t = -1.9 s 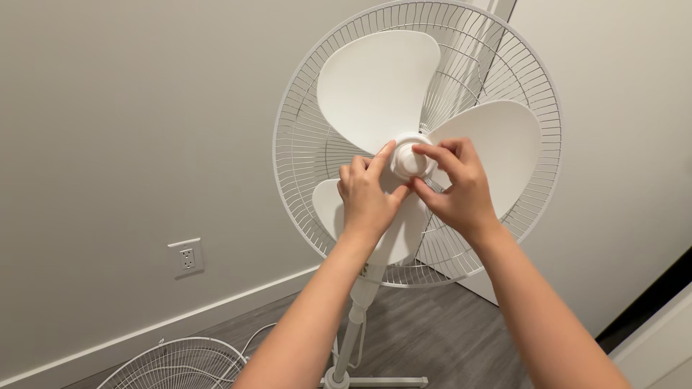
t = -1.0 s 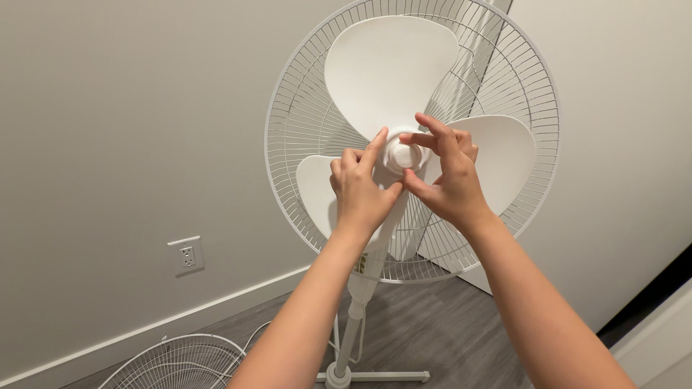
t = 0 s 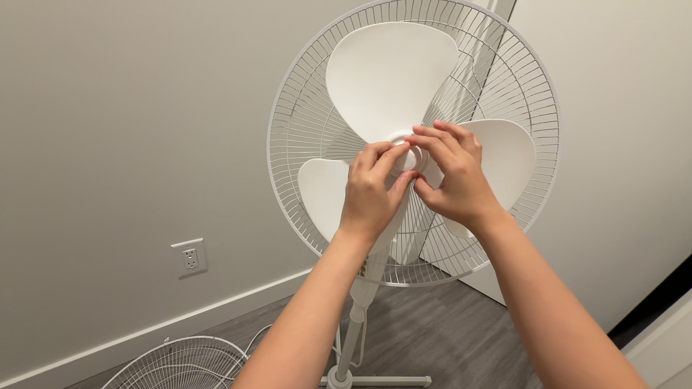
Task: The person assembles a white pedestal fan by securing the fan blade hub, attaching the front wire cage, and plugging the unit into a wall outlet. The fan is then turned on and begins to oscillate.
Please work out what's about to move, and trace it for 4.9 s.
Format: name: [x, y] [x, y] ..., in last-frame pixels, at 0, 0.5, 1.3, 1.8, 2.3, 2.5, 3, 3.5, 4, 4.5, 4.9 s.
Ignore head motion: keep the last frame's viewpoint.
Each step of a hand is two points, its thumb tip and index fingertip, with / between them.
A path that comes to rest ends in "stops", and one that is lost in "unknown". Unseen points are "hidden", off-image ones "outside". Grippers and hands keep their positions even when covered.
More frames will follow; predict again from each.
left hand: [414, 175]/[407, 144] [418, 174]/[396, 151] [402, 175]/[390, 151] [399, 179]/[384, 157] [397, 187]/[378, 163] [392, 185]/[376, 156] [395, 185]/[380, 153] [388, 191]/[372, 155] [386, 194]/[375, 157] [390, 189]/[375, 149] [391, 193]/[369, 150]
right hand: [416, 178]/[408, 141] [404, 176]/[402, 141] [403, 175]/[418, 125] [407, 181]/[417, 132] [407, 189]/[422, 135] [406, 191]/[421, 140] [403, 188]/[415, 150] [396, 192]/[405, 153] [396, 193]/[413, 151] [396, 194]/[420, 152] [397, 194]/[423, 154]

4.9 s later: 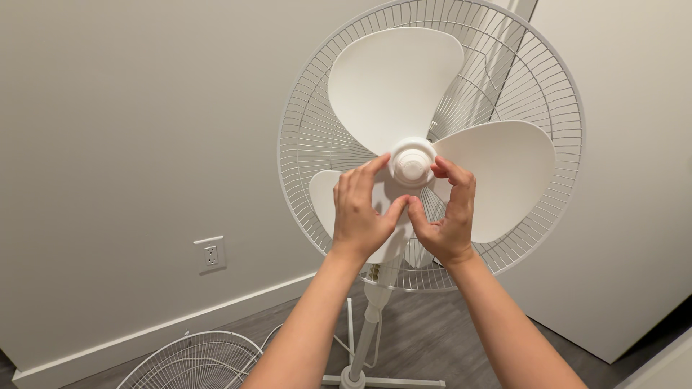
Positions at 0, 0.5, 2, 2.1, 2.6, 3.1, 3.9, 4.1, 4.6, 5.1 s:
white three-blade fan propeller: [413, 158] [413, 158] [414, 157] [414, 157] [416, 155] [413, 155] [409, 151] [411, 149] [415, 141] [417, 149]
left hand: [406, 199]/[385, 156] [405, 192]/[390, 153] [401, 202]/[386, 160] [403, 199]/[390, 159] [401, 199]/[388, 174] [408, 195]/[393, 147] [415, 175]/[410, 145] [415, 176]/[416, 147] [401, 185]/[430, 160] [410, 179]/[429, 151]
right hand: [412, 199]/[439, 161] [415, 200]/[442, 160] [414, 197]/[444, 162] [414, 198]/[445, 162] [415, 197]/[447, 162] [418, 197]/[450, 163] [427, 164]/[421, 137] [427, 146]/[422, 120] [416, 129]/[413, 111] [450, 143]/[450, 145]

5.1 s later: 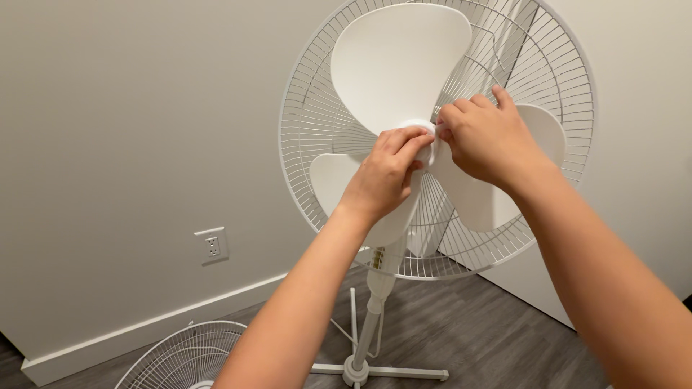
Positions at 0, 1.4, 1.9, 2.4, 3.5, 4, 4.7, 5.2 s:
white front wire cage: [191, 366] [191, 366] [191, 366] [191, 366] [191, 366] [135, 347] outside outside
left hand: [412, 167]/[430, 139] [426, 164]/[415, 133] [430, 163]/[413, 139] [428, 161]/[418, 128] outside outside outside outside
right hand: [451, 132]/[451, 133] [447, 132]/[447, 134] [447, 131]/[449, 133] [432, 127]/[434, 118] [284, 350]/[298, 328] [278, 388]/[280, 388] [270, 344]/[271, 351] [277, 324]/[297, 322]

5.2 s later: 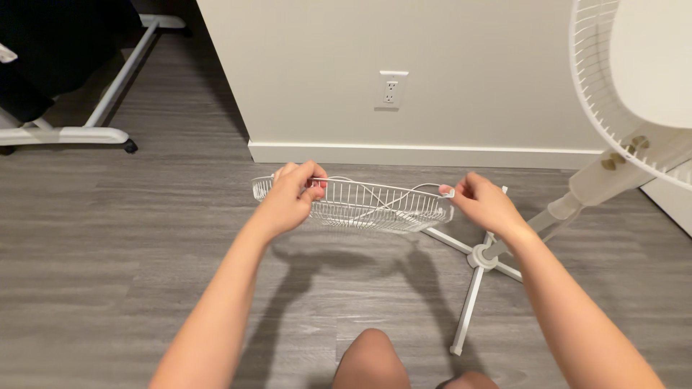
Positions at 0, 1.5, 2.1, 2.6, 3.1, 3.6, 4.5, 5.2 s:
white front wire cage: [355, 209] outside outside outside outside outside hidden hidden
left hand: [319, 191]/[322, 181] outside outside outside outside outside outside outside
right hand: [442, 186]/[456, 196] outside outside outside outside outside unknown

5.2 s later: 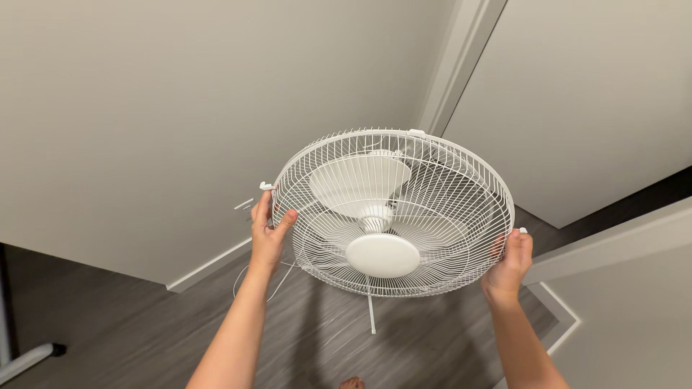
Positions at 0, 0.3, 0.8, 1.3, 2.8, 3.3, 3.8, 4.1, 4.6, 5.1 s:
white front wire cage: [386, 232] [387, 232] [387, 232] [385, 233] [355, 228] [340, 228] [352, 227] [344, 217] [383, 234] [350, 221]
left hand: [294, 211]/[272, 189] [296, 210]/[272, 187] [298, 209]/[274, 188] [298, 208]/[274, 186] [319, 215]/[288, 191] [320, 214]/[286, 191] [319, 215]/[291, 192] [300, 226]/[302, 218] [308, 236]/[316, 232] [291, 197]/[280, 182]

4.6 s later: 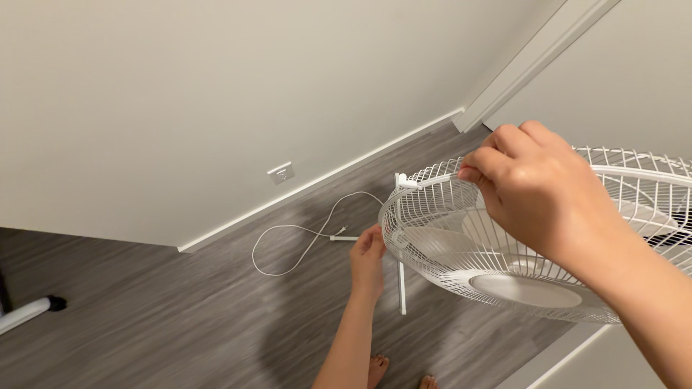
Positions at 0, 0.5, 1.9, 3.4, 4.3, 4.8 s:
white front wire cage: [527, 268] [531, 271] [530, 251] [540, 241] [600, 259] [602, 255]
left hand: [379, 229]/[385, 223] [401, 202]/[391, 179] [449, 246]/[397, 163] [445, 238]/[392, 161] outside outside
right hand: [469, 175]/[476, 169] [480, 181]/[472, 176] [479, 148]/[464, 146] outside [628, 265]/[634, 246] [620, 263]/[634, 242]

